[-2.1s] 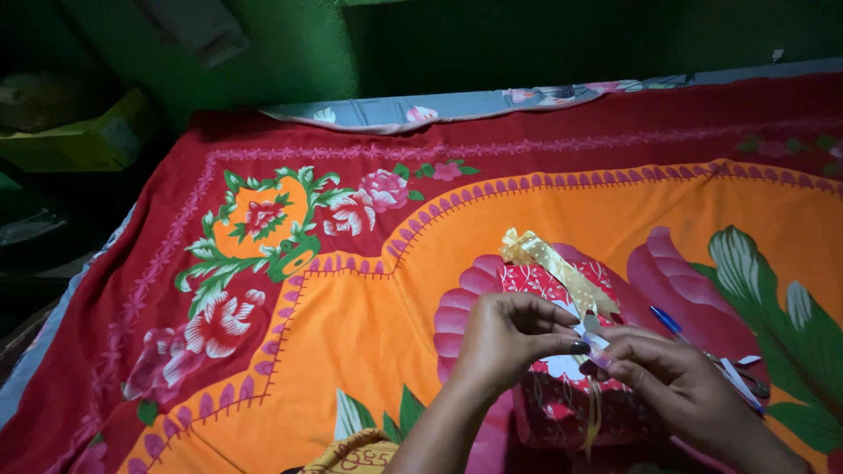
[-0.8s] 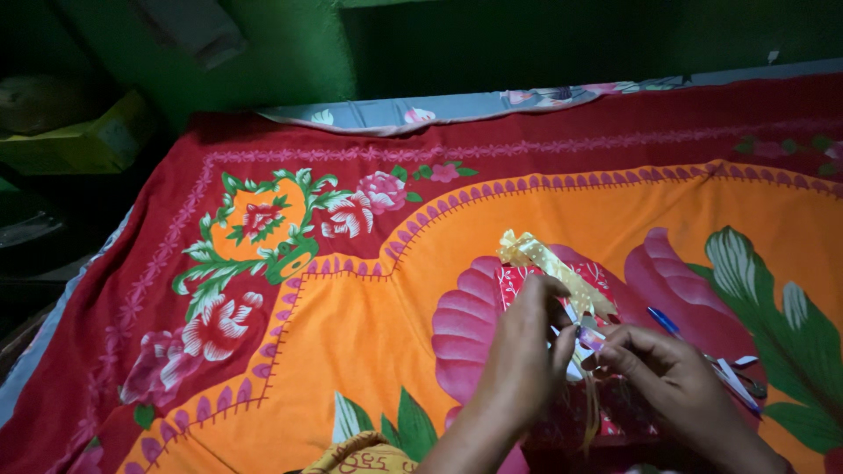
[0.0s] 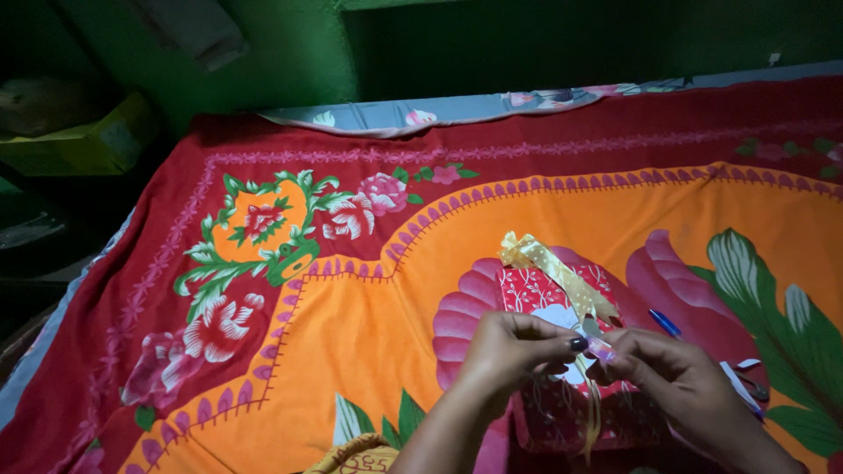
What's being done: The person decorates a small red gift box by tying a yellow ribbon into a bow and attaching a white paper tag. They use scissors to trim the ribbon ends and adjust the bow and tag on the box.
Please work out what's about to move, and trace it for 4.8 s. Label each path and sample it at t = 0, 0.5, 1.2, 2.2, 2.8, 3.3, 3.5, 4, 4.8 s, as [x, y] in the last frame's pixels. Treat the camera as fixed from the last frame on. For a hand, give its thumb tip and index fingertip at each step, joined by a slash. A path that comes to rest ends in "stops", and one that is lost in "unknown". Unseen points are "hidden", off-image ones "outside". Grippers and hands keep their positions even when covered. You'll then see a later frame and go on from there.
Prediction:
small tape roll: [599, 350] [596, 352] [590, 348] [593, 350] [591, 360] [584, 364] stops
scissors: [743, 381] [743, 381] [743, 381] [743, 381] [743, 381] [743, 381] [743, 381] [743, 381] [705, 374]
blue ballpoint pen: [677, 336] [677, 336] [677, 336] [677, 336] [677, 336] [677, 336] [677, 336] [677, 336] [675, 355]
left hand: [571, 344]/[574, 342] [575, 343]/[570, 347] [568, 337]/[566, 324] [550, 322]/[546, 326] [595, 362]/[534, 323] [589, 361]/[527, 324] [586, 364]/[527, 320] stops
right hand: [616, 361]/[614, 375] [611, 360]/[606, 374] [608, 357]/[604, 370] [598, 358]/[598, 371] [612, 365]/[594, 366] [611, 373]/[601, 374] [659, 361]/[654, 341] [707, 388]/[722, 380] [679, 376]/[695, 371]

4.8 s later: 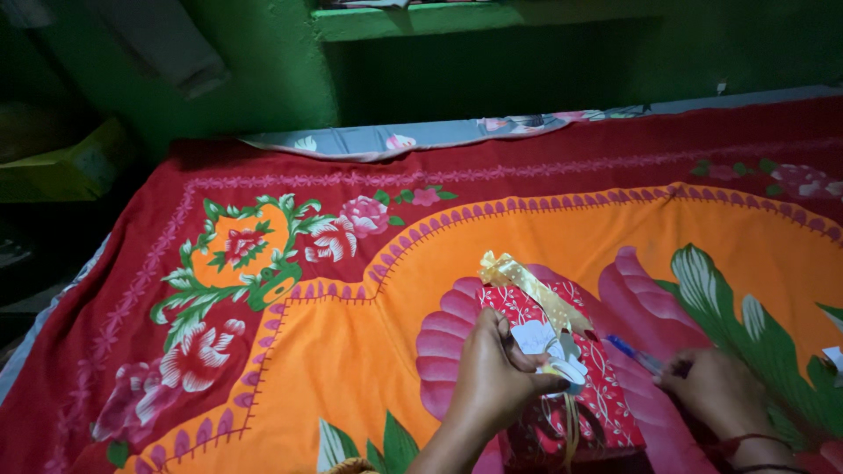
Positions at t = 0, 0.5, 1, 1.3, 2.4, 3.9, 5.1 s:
small tape roll: [562, 374] [562, 374] [558, 373] [561, 379] hidden [565, 392] [654, 364]
scissors: [665, 375] [672, 381] [666, 366] [588, 346] [594, 386] [667, 400] [703, 403]
blue ballpoint pen: [645, 361] [670, 352] [652, 338] [660, 335] stops
left hand: [561, 375]/[508, 335] [561, 376]/[509, 335] [561, 373]/[506, 333] [576, 387]/[527, 337] [563, 387]/[553, 350] [583, 396]/[527, 332] [542, 334]/[526, 330]
right hand: [656, 382]/[671, 376] [677, 365]/[685, 360] [663, 346]/[666, 343] [612, 369]/[590, 346] [585, 406]/[580, 382] [649, 396]/[657, 371] [582, 351]/[566, 343]

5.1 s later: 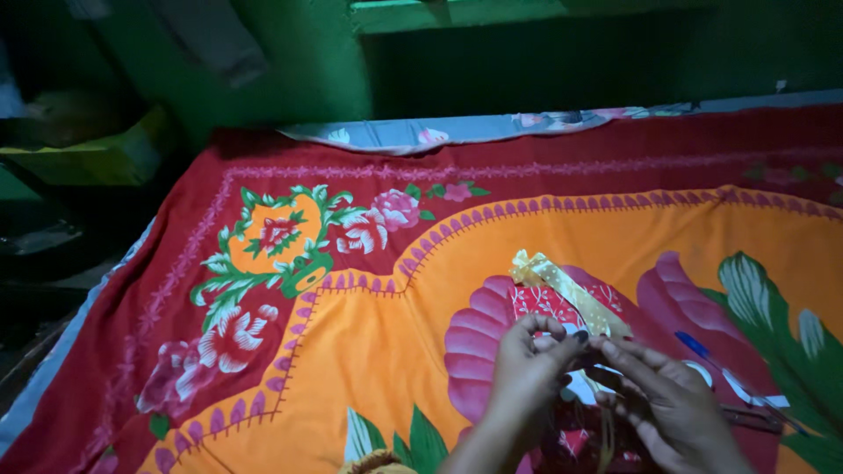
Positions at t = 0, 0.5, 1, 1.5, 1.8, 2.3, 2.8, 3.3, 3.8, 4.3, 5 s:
yellow ribbon bow: [560, 283] [560, 283] [560, 283] [560, 283] [560, 283] [582, 283] [598, 292] [635, 312] [613, 239] [557, 283] [515, 272]
left hand: [578, 336]/[561, 331] [589, 348]/[564, 339] [584, 344]/[567, 341] [524, 301]/[507, 290] [532, 283]/[496, 259] [548, 272]/[538, 249] [570, 272]/[564, 267] [603, 265]/[574, 264] [597, 254]/[575, 243] [548, 298]/[526, 278] [520, 289]/[482, 270]
right hand: [618, 357]/[601, 347] [625, 353]/[611, 344] [623, 354]/[615, 348] [674, 338]/[676, 336] [702, 344]/[713, 330] [715, 345]/[729, 332] [728, 346]/[734, 336] [728, 347]/[728, 336] [716, 351]/[733, 330] [594, 395]/[624, 320] [605, 379]/[616, 341]

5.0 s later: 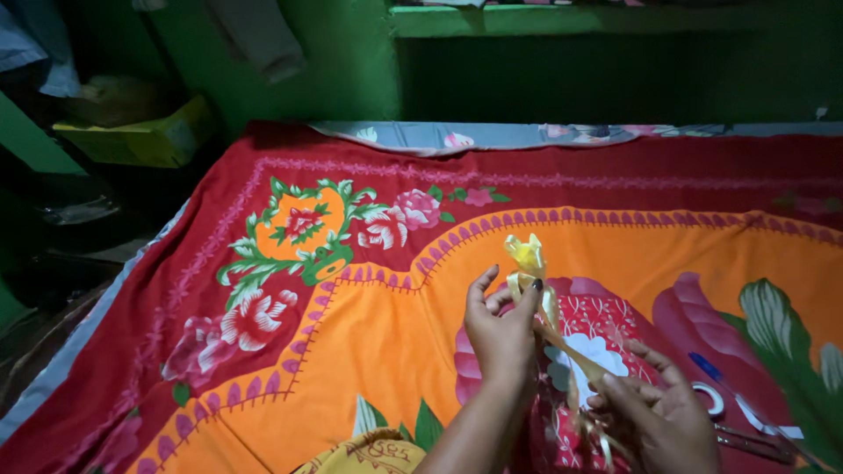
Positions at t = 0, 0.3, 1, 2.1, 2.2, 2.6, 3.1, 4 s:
yellow ribbon bow: [531, 270] [565, 302] [558, 320] [548, 298] [545, 294] [532, 300] [546, 315] [533, 272]
left hand: [535, 290]/[499, 270] [573, 321]/[547, 299] [574, 345]/[571, 325] [588, 332]/[555, 303] [586, 331]/[553, 302] [572, 326]/[498, 290] [594, 346]/[584, 338] [552, 301]/[551, 292]
right hand: [613, 386]/[627, 351] [614, 386]/[628, 350] [617, 400]/[633, 353] [609, 390]/[618, 349] [604, 395]/[618, 346] [627, 403]/[642, 350] [619, 397]/[655, 348] [625, 405]/[648, 369]

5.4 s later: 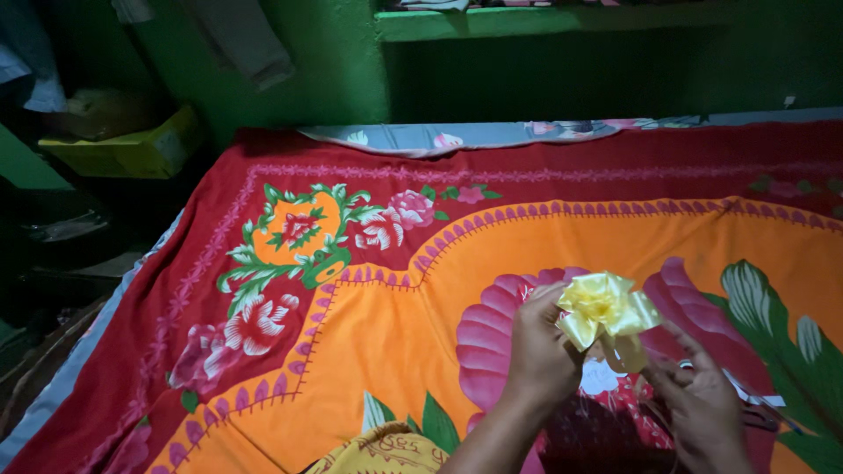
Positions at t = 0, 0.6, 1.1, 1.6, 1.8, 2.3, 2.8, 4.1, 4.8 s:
yellow ribbon bow: [605, 309] [615, 326] [564, 304] [569, 313] [563, 307] [543, 289] [535, 294] [544, 276] [552, 294]
left hand: [610, 320]/[604, 300] [598, 326]/[594, 304] [555, 315]/[554, 306] [569, 326]/[564, 322] [566, 321]/[567, 313] [539, 316]/[544, 308] [530, 301]/[528, 295] [536, 290]/[532, 292] [543, 308]/[533, 311]
right hand: [652, 369]/[668, 330] [655, 378]/[675, 339] [687, 371]/[738, 329] [592, 333]/[635, 286] [588, 335]/[608, 283] [633, 310]/[643, 273] [657, 320]/[673, 291] [558, 294]/[607, 256] [568, 309]/[587, 247]

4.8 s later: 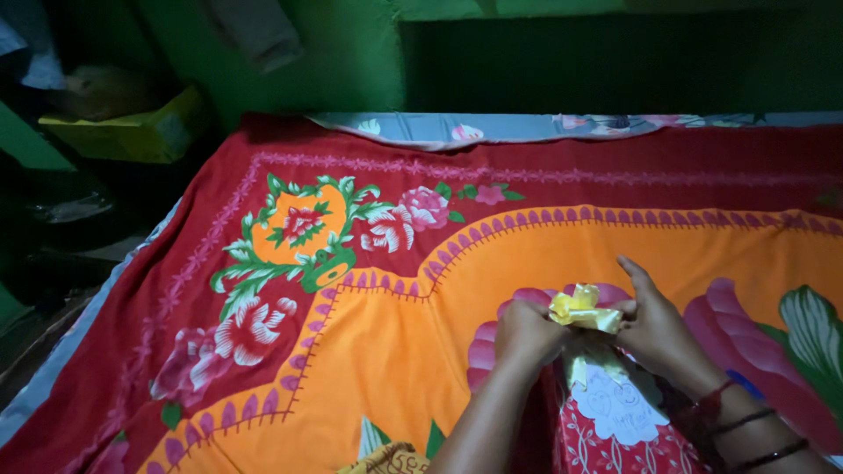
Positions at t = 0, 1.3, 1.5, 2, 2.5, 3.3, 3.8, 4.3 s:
left hand: [570, 328]/[557, 329] [572, 339]/[536, 335] [570, 338]/[528, 333] [569, 341]/[533, 341] stops
right hand: [599, 329]/[624, 259] [599, 322]/[605, 250] [619, 320]/[637, 272] [606, 372]/[599, 370] [591, 347]/[583, 356] [591, 333]/[596, 346] [589, 334]/[593, 339] [588, 333]/[592, 336]

